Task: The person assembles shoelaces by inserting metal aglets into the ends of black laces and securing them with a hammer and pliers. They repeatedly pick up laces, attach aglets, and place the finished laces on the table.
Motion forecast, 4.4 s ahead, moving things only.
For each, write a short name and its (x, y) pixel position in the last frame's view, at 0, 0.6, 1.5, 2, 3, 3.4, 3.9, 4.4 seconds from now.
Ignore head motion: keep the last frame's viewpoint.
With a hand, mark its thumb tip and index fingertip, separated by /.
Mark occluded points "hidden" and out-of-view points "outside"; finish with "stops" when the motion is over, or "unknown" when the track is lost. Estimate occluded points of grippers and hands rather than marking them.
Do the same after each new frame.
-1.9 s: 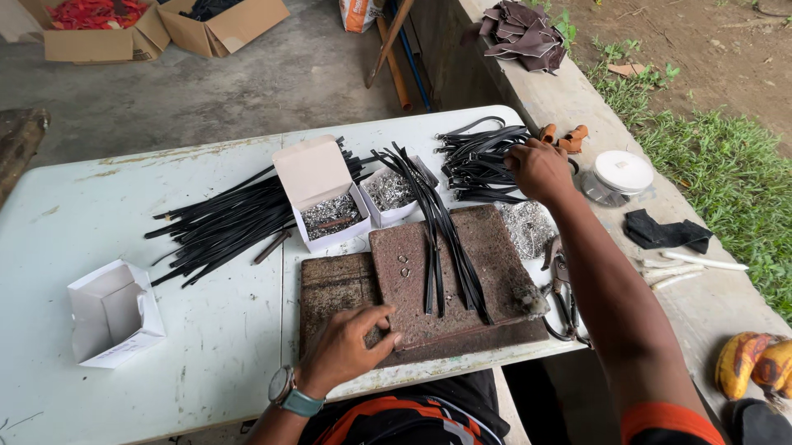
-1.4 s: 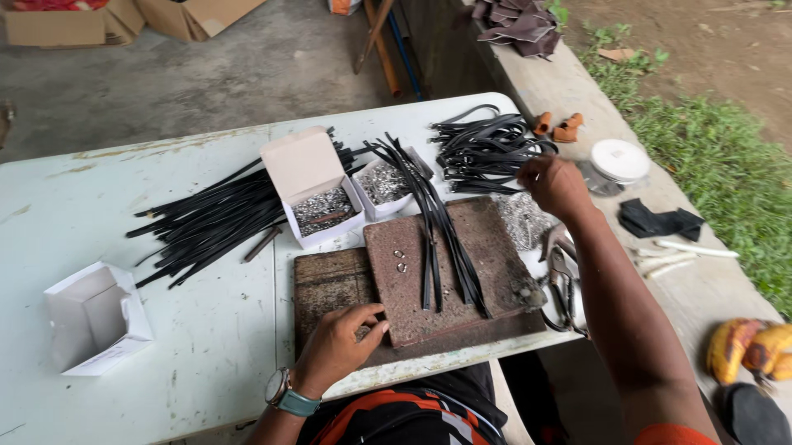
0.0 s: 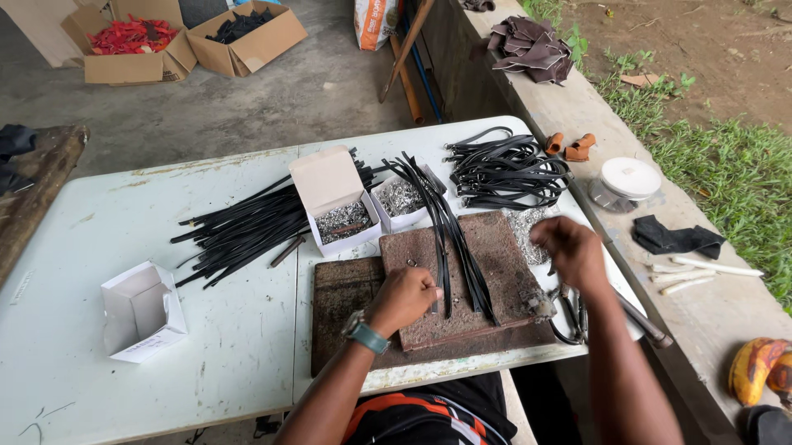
black flat strap: (439, 253) (417, 253) (435, 290) (480, 297) (474, 335) (501, 284) (458, 254) (451, 286)
left hand: (439, 291)/(430, 296) (432, 289)/(422, 293) (415, 274)/(419, 265) (371, 263)/(380, 245) (474, 316)/(482, 314) (434, 338)/(442, 338) (427, 315)/(430, 314) (441, 335)/(443, 334)
right hand: (535, 237)/(531, 233) (441, 306)/(444, 302) (461, 338)/(461, 336) (661, 367)/(648, 350) (502, 315)/(492, 308) (582, 260)/(571, 248) (486, 306)/(487, 290) (455, 339)/(452, 335)

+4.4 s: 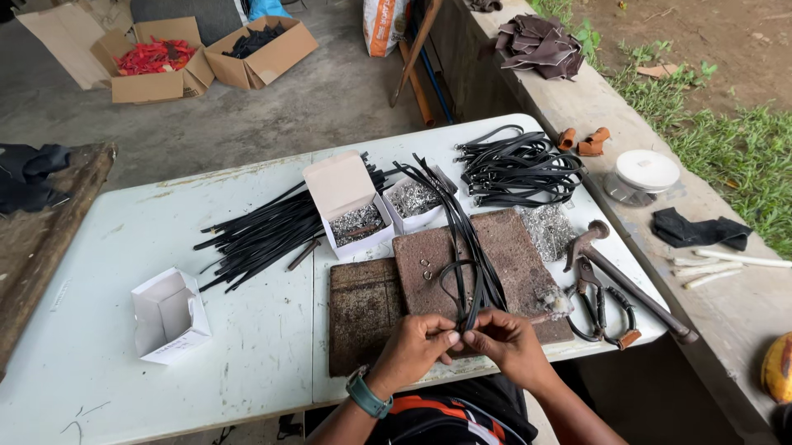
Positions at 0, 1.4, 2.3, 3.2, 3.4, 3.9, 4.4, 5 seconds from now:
black flat strap: (463, 287) (479, 253) (481, 250) (476, 252) (478, 252) (476, 254) (477, 259) (468, 262)
small metal ring: (424, 263) (452, 274) (453, 274) (453, 288) (451, 284) (448, 285) (455, 287) (445, 285)
left hand: (455, 336)/(456, 335) (445, 275)/(445, 268) (444, 277)/(440, 270) (452, 301)/(452, 284) (449, 295)/(446, 282) (451, 295)/(449, 279) (453, 299)/(453, 288) (441, 290)/(442, 284)
right hand: (469, 339)/(466, 336) (474, 269)/(473, 267) (473, 273)/(471, 270) (468, 279)/(466, 279) (470, 278)/(468, 279) (465, 283)/(464, 281) (462, 284)/(466, 284) (452, 285)/(455, 285)

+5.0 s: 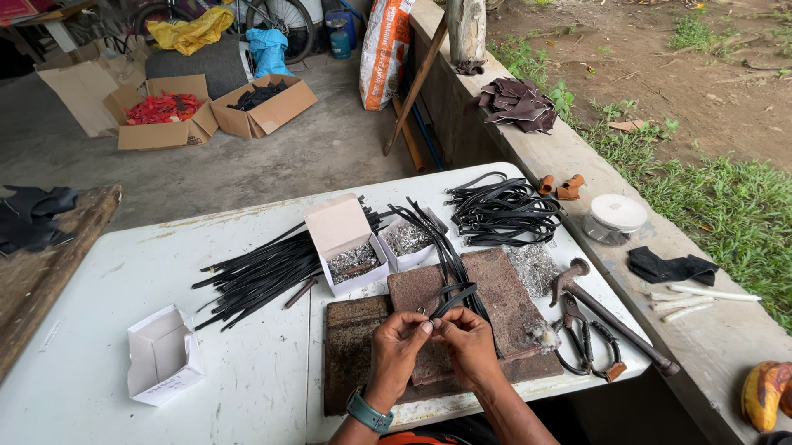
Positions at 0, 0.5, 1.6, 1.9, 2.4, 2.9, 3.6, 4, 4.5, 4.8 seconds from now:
black flat strap: (454, 298) (461, 286) (466, 293) (455, 290) (461, 299) (430, 288) (438, 287) (455, 294) (449, 303) (445, 290)
right hand: (439, 321)/(442, 321) (451, 313)/(452, 306) (444, 330)/(446, 320) (443, 332)/(446, 323) (443, 333)/(444, 323) (440, 329)/(444, 321) (441, 339)/(452, 334) (441, 341)/(445, 330) (443, 336)/(448, 329) (439, 334)/(443, 329)

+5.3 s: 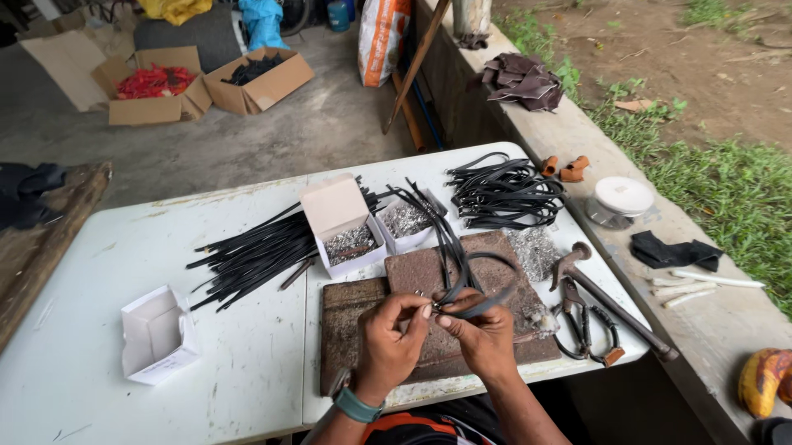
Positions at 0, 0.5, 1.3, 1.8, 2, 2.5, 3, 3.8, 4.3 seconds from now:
black flat strap: (480, 282) (476, 293) (485, 280) (467, 284) (478, 283) (475, 284) (432, 291) (433, 294) (443, 290)
small metal ring: (434, 307) (436, 307) (432, 317) (428, 315) (431, 320) (428, 318) (410, 311) stops
left hand: (427, 312)/(425, 304) (433, 313)/(435, 299) (430, 323)/(431, 314) (426, 323)/(428, 308) (427, 328)/(431, 316) (425, 326)/(426, 321) (404, 319)/(401, 307) (411, 322)/(407, 305) (410, 322)/(404, 301)
right hand: (441, 322)/(446, 313) (446, 320)/(452, 309) (445, 324)/(463, 308) (437, 321)/(445, 308) (435, 327)/(447, 318) (439, 322)/(457, 305) (425, 304)/(429, 284) (422, 303)/(426, 299) (421, 306)/(426, 299)

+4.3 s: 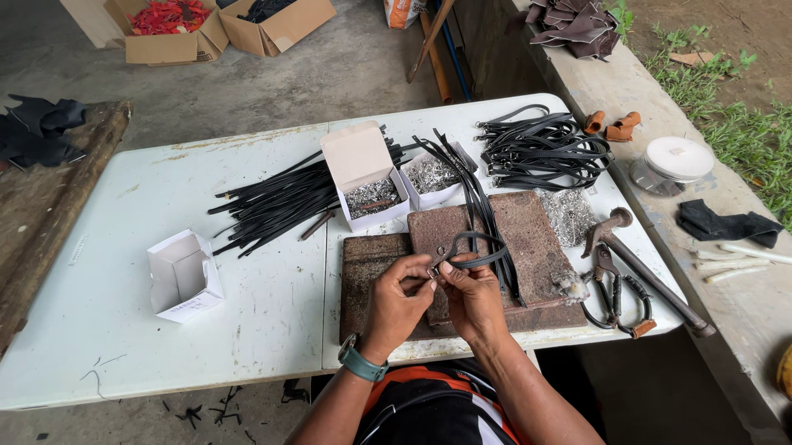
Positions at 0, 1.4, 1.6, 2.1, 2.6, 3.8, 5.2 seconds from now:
black flat strap: (473, 251) (419, 294) (416, 291) (434, 313) (428, 304) (433, 303) (430, 315)
left hand: (436, 282)/(430, 260) (386, 308)/(382, 304) (384, 306)/(381, 302) (384, 309)/(382, 304) (383, 306)/(380, 299) (385, 309)/(384, 306) (372, 324)/(379, 309)
right hand: (447, 266)/(453, 260) (386, 188)/(385, 187) (388, 192)/(386, 188) (386, 189)/(380, 188) (429, 344)/(417, 336) (409, 281)/(403, 277) (387, 299)/(383, 287)

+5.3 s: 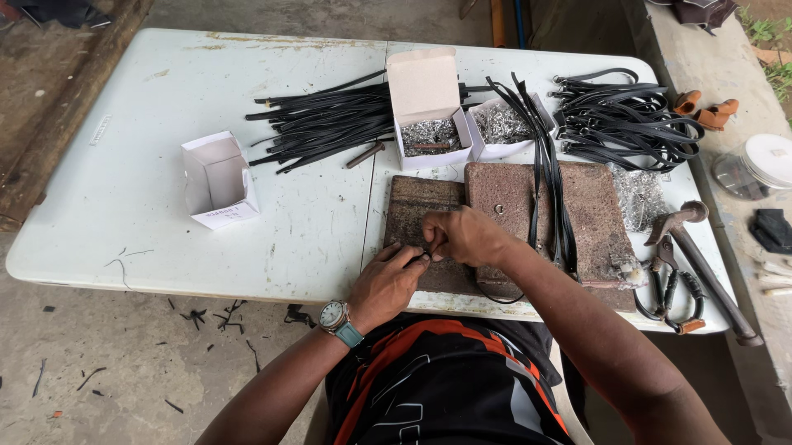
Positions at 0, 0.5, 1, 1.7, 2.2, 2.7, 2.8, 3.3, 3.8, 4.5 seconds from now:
black flat strap: (480, 278) (481, 269) (461, 251) (462, 256) (495, 240) (497, 244) (495, 242) (493, 250) (495, 242) (485, 252)
metal rod punch: (364, 156) (364, 156) (364, 156) (364, 156) (374, 149) (371, 159) (376, 192) (414, 244) (405, 234) (429, 233)
left hand: (418, 274)/(426, 261) (417, 275)/(427, 261) (430, 261)/(420, 263) (437, 262)/(431, 256) (379, 169)/(376, 161) (377, 167)/(375, 166) (395, 202)/(389, 204) (423, 258)/(416, 252) (415, 244)/(412, 242) (436, 245)/(438, 230)
right hand: (437, 250)/(436, 241) (434, 254)/(426, 234) (489, 297)/(484, 265) (507, 256)/(485, 249) (464, 280)/(446, 251) (455, 285)/(435, 257) (454, 286)/(435, 257) (454, 288)/(441, 254) (455, 283)/(442, 247) (523, 285)/(518, 247)

